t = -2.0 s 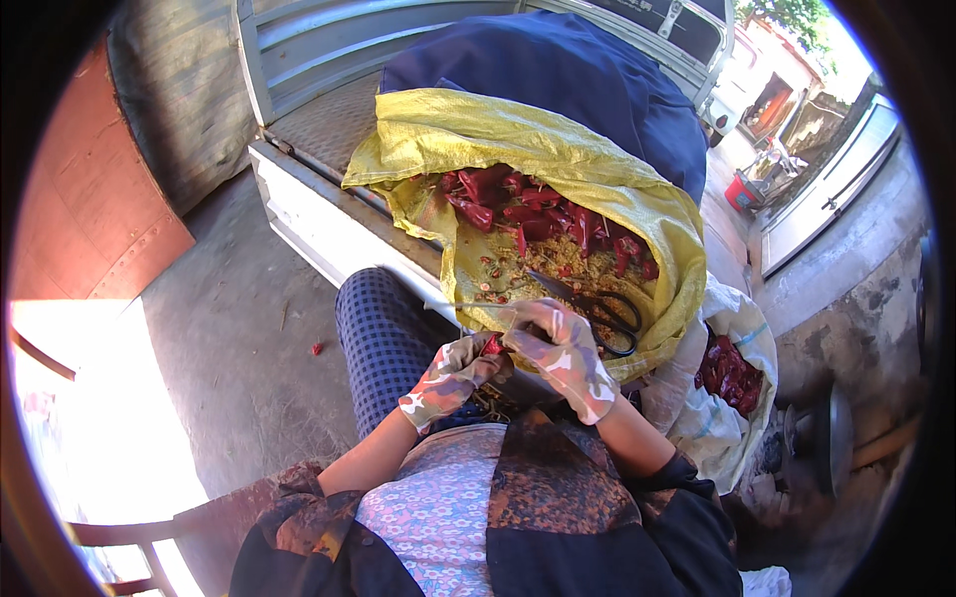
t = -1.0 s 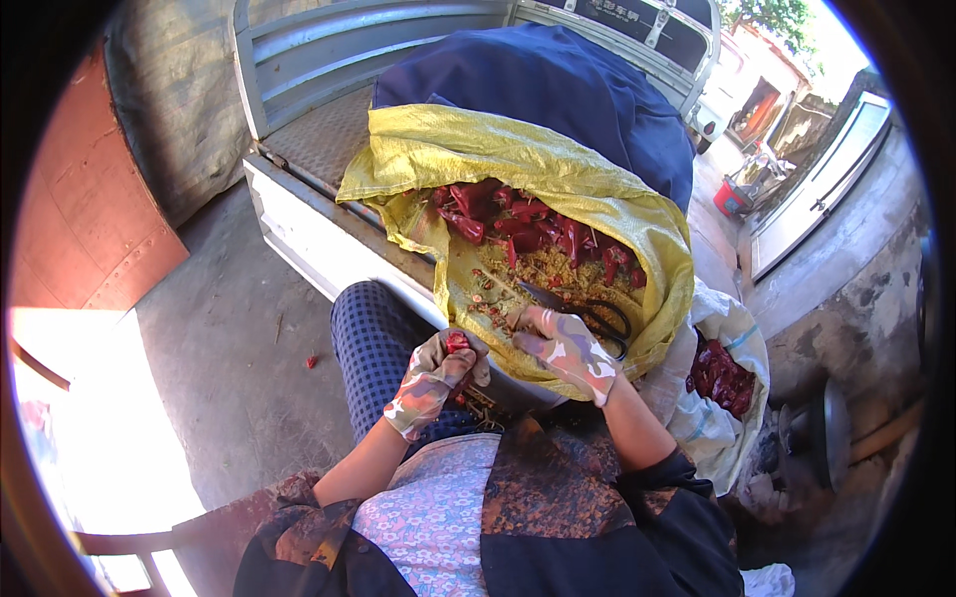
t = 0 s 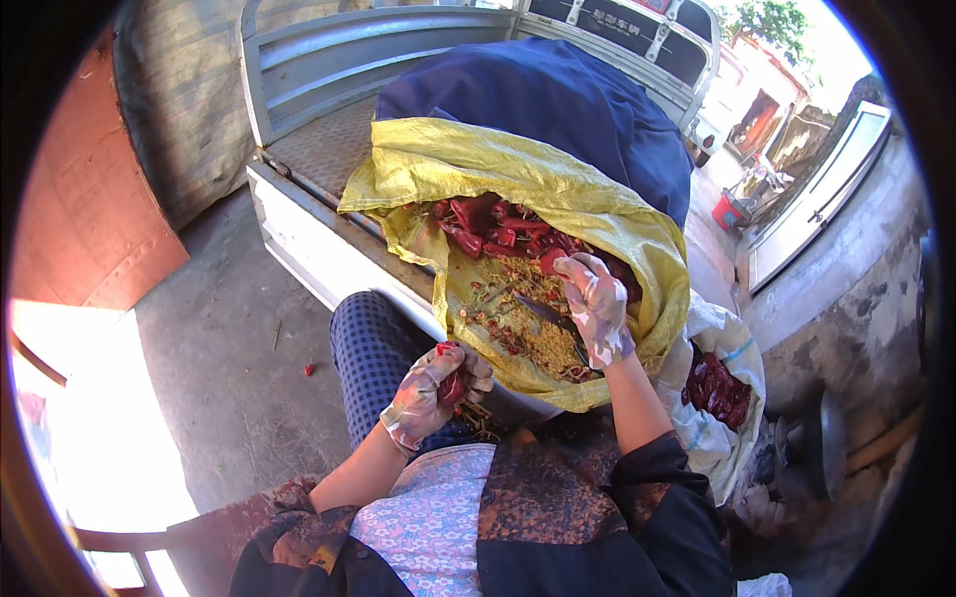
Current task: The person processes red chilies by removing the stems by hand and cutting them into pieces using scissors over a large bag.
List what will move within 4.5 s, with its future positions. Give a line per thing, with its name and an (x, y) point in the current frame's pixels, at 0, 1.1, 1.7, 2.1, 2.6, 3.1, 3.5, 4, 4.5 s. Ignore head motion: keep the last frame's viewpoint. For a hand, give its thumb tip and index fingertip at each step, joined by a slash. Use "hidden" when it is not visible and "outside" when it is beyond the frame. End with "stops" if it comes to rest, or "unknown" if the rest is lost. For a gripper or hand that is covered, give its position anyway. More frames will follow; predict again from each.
handful of red chilies: (450, 373) (483, 369) (484, 373) (484, 378) (479, 374) (463, 362) (464, 368) (465, 366) (477, 371)
short red chili: (554, 261) (501, 348) (484, 362) (484, 376) (479, 372) hidden hidden hidden hidden
slender red chili: hidden hidden hidden hidden hidden (585, 267) (596, 273) (580, 290) (479, 368)
left hand: (451, 351)/(466, 363) (497, 357)/(518, 351) (500, 382)/(510, 368) (493, 398)/(500, 383) (483, 389)/(496, 379) (473, 376)/(480, 356) (478, 382)/(481, 368) (478, 380)/(483, 363) (489, 404)/(496, 351)
right hand: (571, 280)/(569, 262) (507, 411)/(490, 399) (516, 371)/(506, 358) (510, 361)/(504, 358) (527, 337)/(518, 345) (570, 282)/(576, 274) (587, 277)/(597, 254) (592, 287)/(592, 271) (515, 385)/(502, 362)

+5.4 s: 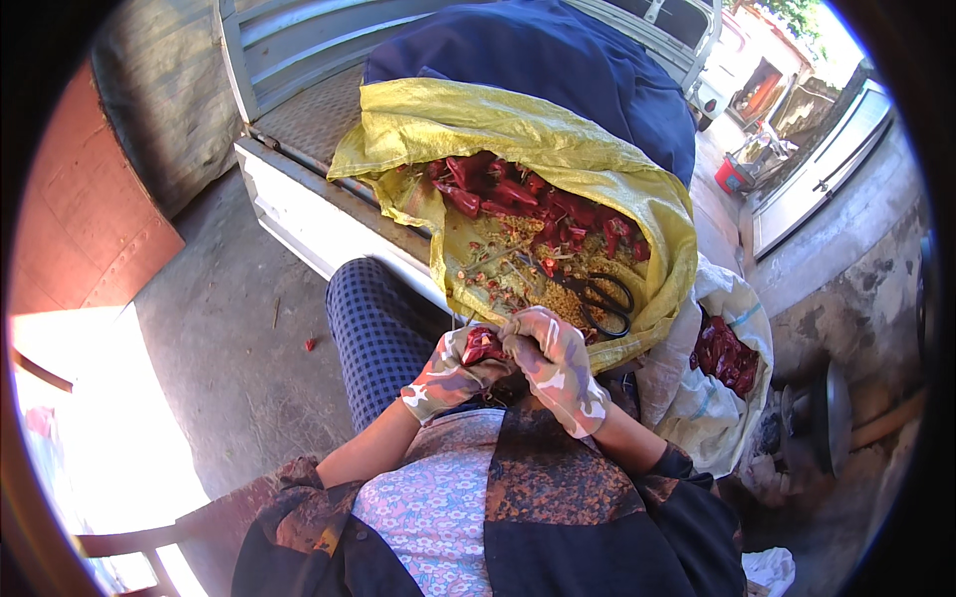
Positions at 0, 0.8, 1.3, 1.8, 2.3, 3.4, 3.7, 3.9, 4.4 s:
black-handled scissors: (577, 288) (583, 290) (585, 298) (594, 296) (578, 357) (561, 372) (554, 374) (540, 375) (515, 365)
handful of red chilies: (481, 348) (470, 332) (470, 330) (464, 323) (457, 319) (449, 326) (446, 325) (440, 319) (430, 315)
left hand: (502, 374)/(505, 345) (482, 353)/(488, 333) (478, 351)/(485, 327) (473, 341)/(479, 321) (466, 342)/(471, 313) (456, 345)/(465, 312) (452, 340)/(459, 311) (452, 329)/(454, 304) (446, 323)/(443, 314)
right hand: (506, 345)/(505, 335) (610, 313)/(607, 289) (611, 307)/(613, 294) (615, 297)/(610, 310) (607, 365)/(584, 388) (596, 357)/(586, 412) (581, 354)/(559, 409) (571, 362)/(549, 415) (553, 351)/(526, 412)

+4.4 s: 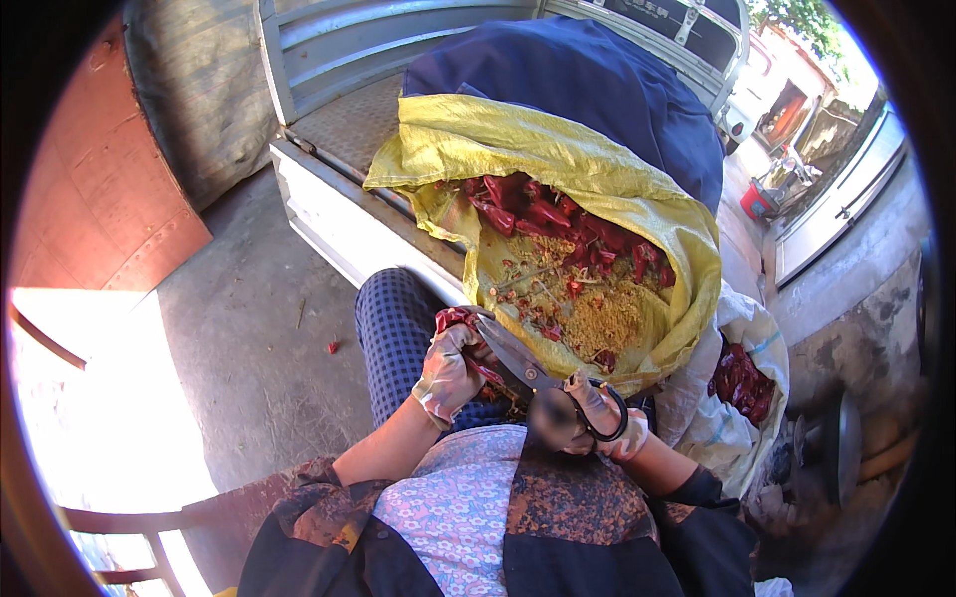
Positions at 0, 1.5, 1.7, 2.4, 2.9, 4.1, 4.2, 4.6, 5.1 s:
black-handled scissors: (541, 382) (577, 382) (572, 384) (569, 365) (579, 359) (614, 325) stops
handful of red chilies: (460, 328) (478, 336) (478, 342) (480, 339) (482, 343) (494, 348) (497, 349) (486, 344) (496, 342)
left hand: (475, 337)/(474, 328) (481, 347)/(488, 345) (481, 347)/(476, 355) (480, 340)/(482, 346) (487, 345)/(479, 353) (506, 364)/(521, 337) (508, 364)/(525, 339) (491, 353)/(509, 334) (509, 349)/(519, 327)
right hand: (578, 371)/(548, 428) (605, 377)/(603, 424) (602, 379)/(595, 427) (572, 405)/(584, 377) (596, 392)/(614, 360) (611, 314)/(610, 299) (592, 285)/(585, 274) (580, 276)/(577, 277) (548, 342)/(542, 322)

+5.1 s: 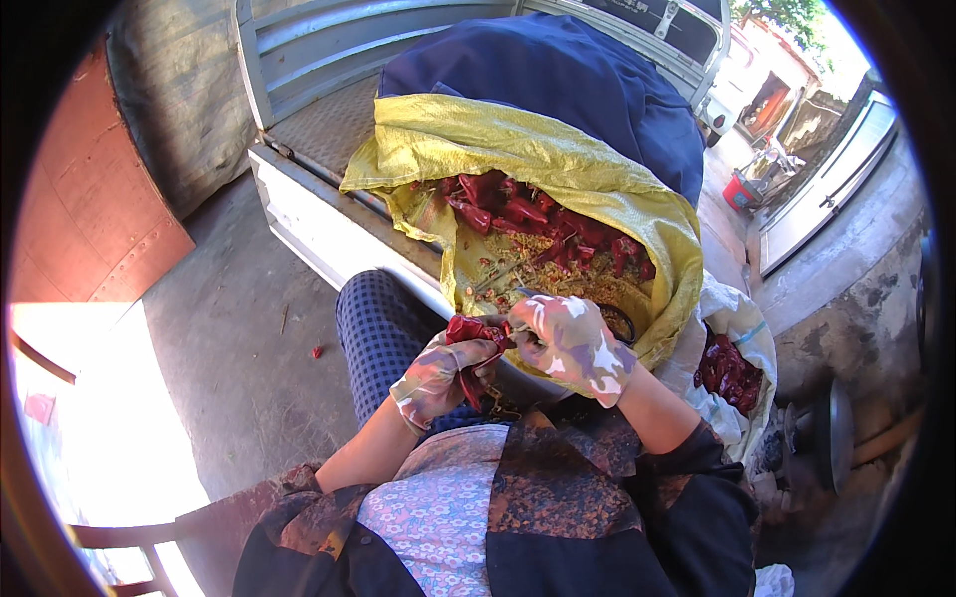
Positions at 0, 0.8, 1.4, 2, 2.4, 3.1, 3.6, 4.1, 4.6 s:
handful of red chilies: (475, 340) (476, 346) (465, 350) (486, 355) (676, 334) hidden hidden hidden hidden
small bunch of red chilies: hidden hidden hidden hidden hidden (559, 237) (565, 266) (509, 353) (500, 353)
left hand: (488, 347)/(498, 325) (482, 347)/(493, 347) (465, 341)/(486, 343) (492, 384)/(514, 355) (520, 413)/(549, 343) (493, 359)/(524, 337) (481, 340)/(510, 327) (500, 372)/(512, 368) (512, 374)/(517, 368)
right hand: (527, 338)/(520, 319) (519, 337)/(517, 328) (528, 372)/(522, 344) (484, 396)/(510, 329) (662, 351)/(682, 318) (561, 253)/(556, 238) (568, 285)/(557, 268) (513, 362)/(507, 336) (514, 353)/(506, 340)

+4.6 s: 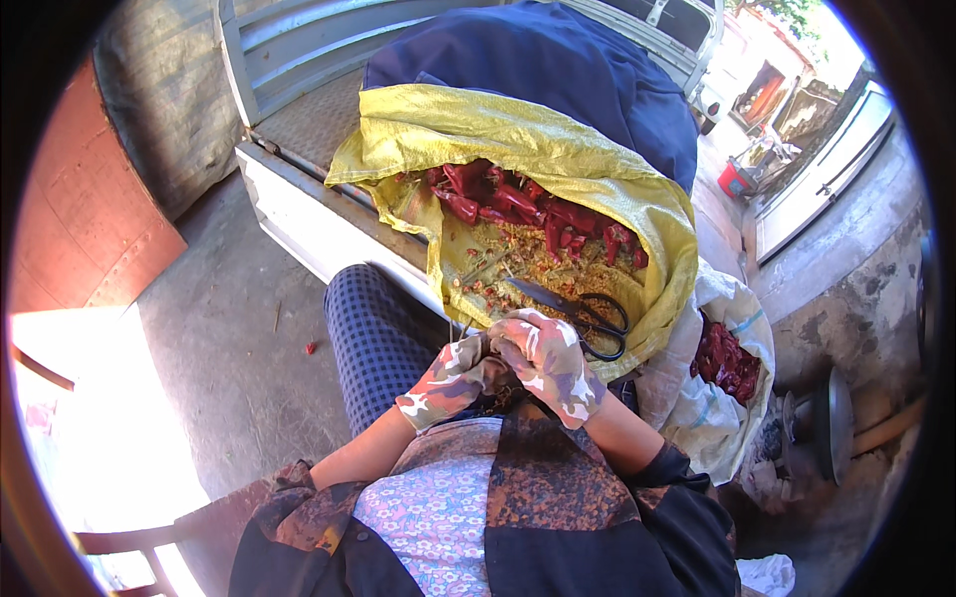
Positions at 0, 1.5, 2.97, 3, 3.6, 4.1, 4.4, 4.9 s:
small bunch of red chilies: (490, 346) (474, 328) (461, 322) (459, 320) (469, 330) (478, 354) (469, 335) (462, 335)
left hand: (502, 368)/(507, 361) (483, 345)/(488, 340) (463, 330)/(473, 316) (463, 331)/(473, 318) (480, 341)/(495, 324) (478, 332)/(494, 338) (481, 334)/(489, 337) (482, 332)/(490, 331)
right hand: (504, 346)/(495, 333) (584, 243)/(584, 235) (500, 344)/(499, 312) (505, 342)/(501, 314) (483, 346)/(474, 317) (508, 338)/(491, 321) (500, 343)/(492, 317) (505, 319)/(494, 317)

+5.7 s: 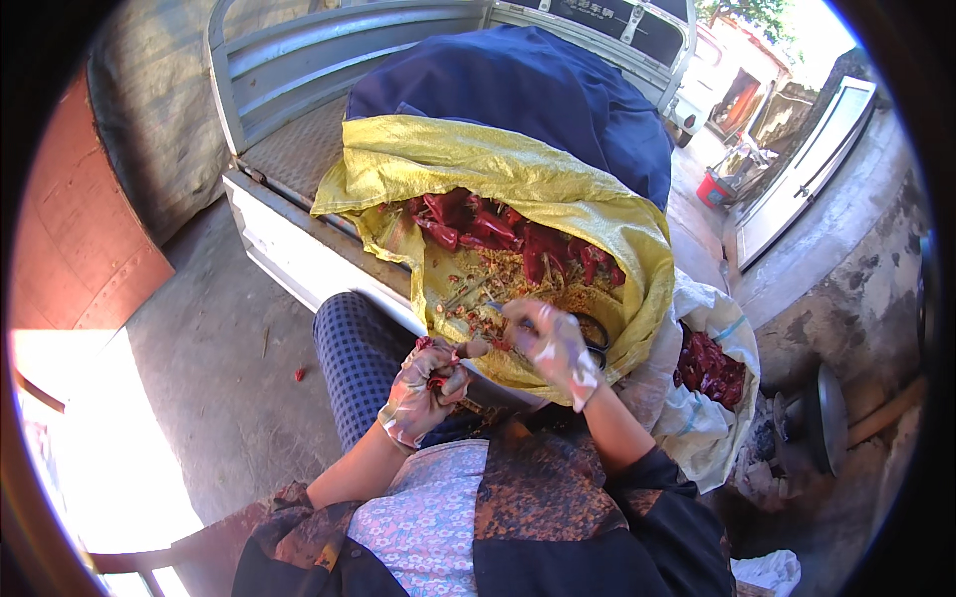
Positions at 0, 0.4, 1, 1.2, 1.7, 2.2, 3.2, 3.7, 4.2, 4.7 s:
black-handled scissors: (589, 334) (589, 334) (589, 334) (589, 334) (589, 334) (589, 334) (536, 369) (532, 368) (533, 374) (529, 384)
small bunch of red chilies: (430, 358) (443, 357) (445, 351) (434, 343) (439, 345) (437, 342) (455, 364) (459, 373) (459, 387) (457, 398)
long red chili: (533, 257) (539, 252) (487, 317) (458, 336) (449, 353) (449, 369) (458, 391) (458, 400) (456, 412) (457, 418)
left hand: (439, 351)/(437, 356) (451, 364)/(474, 337) (446, 338)/(467, 334) (457, 342)/(461, 332) (433, 360)/(439, 328) (452, 346)/(458, 337) (471, 366)/(471, 368) (468, 382)/(478, 376) (470, 386)/(489, 392) (466, 381)/(486, 383)
right hand: (527, 310)/(520, 300) (545, 273)/(558, 272) (512, 347)/(512, 347) (477, 385)/(477, 370) (468, 350)/(466, 326) (462, 374)/(461, 352) (553, 404)/(554, 356) (558, 397)/(561, 358) (572, 389)/(560, 363) (529, 421)/(548, 382)

